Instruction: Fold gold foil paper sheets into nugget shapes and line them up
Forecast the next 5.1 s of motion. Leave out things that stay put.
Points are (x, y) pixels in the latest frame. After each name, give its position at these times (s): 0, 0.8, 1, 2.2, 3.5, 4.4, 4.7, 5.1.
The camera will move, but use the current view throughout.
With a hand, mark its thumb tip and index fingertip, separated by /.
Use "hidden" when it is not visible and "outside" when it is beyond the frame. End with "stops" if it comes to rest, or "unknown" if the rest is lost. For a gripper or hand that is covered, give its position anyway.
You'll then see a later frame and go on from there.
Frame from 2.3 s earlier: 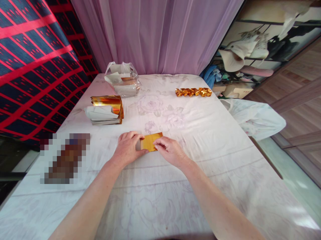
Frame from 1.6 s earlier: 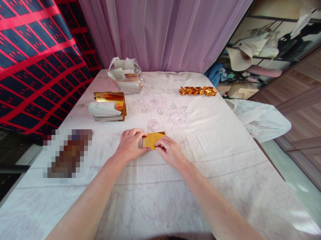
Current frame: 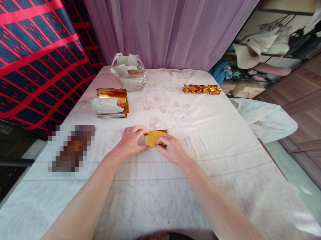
left hand: (147, 146)/(148, 134) (154, 140)/(155, 141) (160, 141)/(163, 140) (159, 142)/(166, 139) (159, 143)/(158, 144) (149, 146)/(155, 144) (146, 146)/(153, 144) (143, 145)/(153, 143)
right hand: (159, 145)/(157, 148) (163, 138)/(163, 146) (163, 138)/(164, 146) (164, 137)/(165, 146) (164, 134)/(162, 146) (163, 146)/(159, 145) stops

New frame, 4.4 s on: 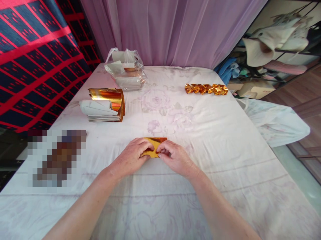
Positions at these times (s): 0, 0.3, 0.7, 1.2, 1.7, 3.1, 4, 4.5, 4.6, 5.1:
left hand: (146, 154)/(153, 152) (143, 154)/(151, 152) (139, 154)/(151, 152) (144, 143)/(143, 141) (139, 145)/(136, 138) (142, 149)/(142, 146) (147, 145)/(144, 148) (148, 145)/(145, 148) (148, 145)/(145, 148) (150, 150)/(155, 150)
right hand: (163, 154)/(158, 154) (162, 154)/(158, 154) (161, 154)/(158, 154) (162, 148)/(161, 150) (162, 148)/(161, 151) (163, 146)/(161, 151) (162, 147)/(160, 151) (165, 143)/(160, 150) (165, 143)/(161, 150) (162, 147)/(159, 150)

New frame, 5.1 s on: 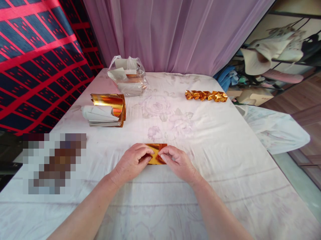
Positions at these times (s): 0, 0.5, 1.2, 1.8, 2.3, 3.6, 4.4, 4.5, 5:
left hand: (150, 156)/(156, 157) (149, 158)/(154, 151) (150, 155)/(153, 150) (150, 155)/(154, 152) (156, 172)/(159, 165) (145, 175)/(150, 164) (141, 173)/(147, 163) (142, 174)/(147, 163) (145, 169)/(148, 166)
right hand: (162, 154)/(159, 157) (163, 153)/(158, 154) (161, 160)/(160, 148) (163, 173)/(161, 158) (162, 173)/(161, 158) (171, 171)/(167, 163) (172, 171)/(169, 163) (172, 171)/(169, 163) (170, 169)/(163, 161)

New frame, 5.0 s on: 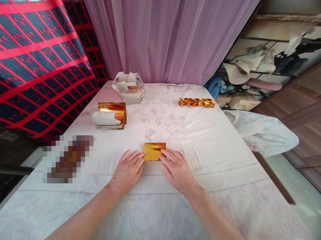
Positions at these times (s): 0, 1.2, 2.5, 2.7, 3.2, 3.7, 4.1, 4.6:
left hand: (142, 164)/(145, 162) (152, 161)/(153, 158) (147, 156)/(146, 159) (146, 156)/(144, 160) stops
right hand: (163, 164)/(158, 157) (163, 159)/(160, 156) (166, 154)/(168, 158) stops

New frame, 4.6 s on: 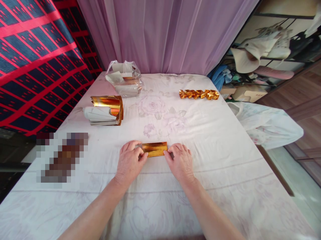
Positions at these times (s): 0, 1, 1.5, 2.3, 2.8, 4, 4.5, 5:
left hand: (144, 153)/(142, 159) (144, 153)/(143, 155) (145, 154)/(144, 155) (147, 155)/(144, 155) (147, 154)/(144, 156) (155, 153)/(148, 149) (157, 153)/(149, 148) (153, 154)/(148, 149)
right hand: (166, 151)/(168, 155) (166, 152)/(161, 153) (165, 153)/(163, 153) (158, 153)/(164, 152) (167, 151)/(168, 149) (166, 151)/(163, 152) stops

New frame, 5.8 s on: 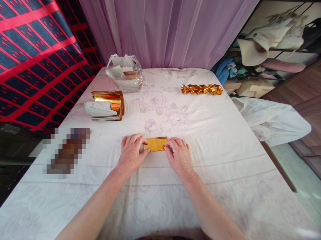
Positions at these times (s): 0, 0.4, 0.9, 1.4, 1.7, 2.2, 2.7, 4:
gold foil paper sheet: (155, 144) (155, 144) (155, 144) (155, 144) (156, 143) (156, 143) (156, 143) (154, 152)
left hand: (146, 149)/(147, 145) (146, 148)/(146, 145) (146, 148)/(146, 145) (146, 148)/(147, 144) (154, 146)/(148, 144) (143, 148)/(144, 144) (143, 150)/(143, 142) (140, 149)/(141, 149)

